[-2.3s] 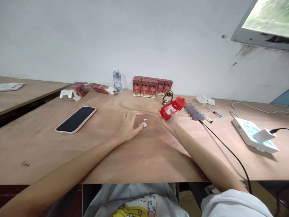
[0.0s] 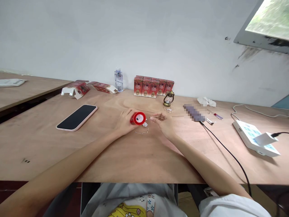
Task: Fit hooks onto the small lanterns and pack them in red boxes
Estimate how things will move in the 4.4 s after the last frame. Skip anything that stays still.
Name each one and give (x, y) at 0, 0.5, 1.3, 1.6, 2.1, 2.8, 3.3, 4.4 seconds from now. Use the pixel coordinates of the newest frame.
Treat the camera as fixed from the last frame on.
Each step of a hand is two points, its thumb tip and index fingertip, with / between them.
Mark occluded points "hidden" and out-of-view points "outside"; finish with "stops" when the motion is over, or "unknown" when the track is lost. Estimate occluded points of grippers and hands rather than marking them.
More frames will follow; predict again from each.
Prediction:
small red lantern: (138, 119) (141, 125) (134, 114) (132, 113) (134, 115) (141, 123) (142, 125) (138, 117)
small white plastic cover: (145, 125) (145, 125) (145, 125) (144, 126) (139, 131) stops
left hand: (141, 122)/(140, 114) (143, 129)/(146, 119) (137, 120)/(135, 111) (134, 119)/(133, 110) (138, 119)/(135, 111) (144, 126)/(143, 118) (145, 129)/(144, 121) (142, 121)/(139, 114)
right hand: (151, 118)/(153, 116) (148, 126)/(143, 130) (150, 121)/(147, 120) (143, 129)/(142, 122) (146, 127)/(143, 125) (148, 124)/(149, 122) (147, 125)/(145, 127) (146, 125)/(144, 126)

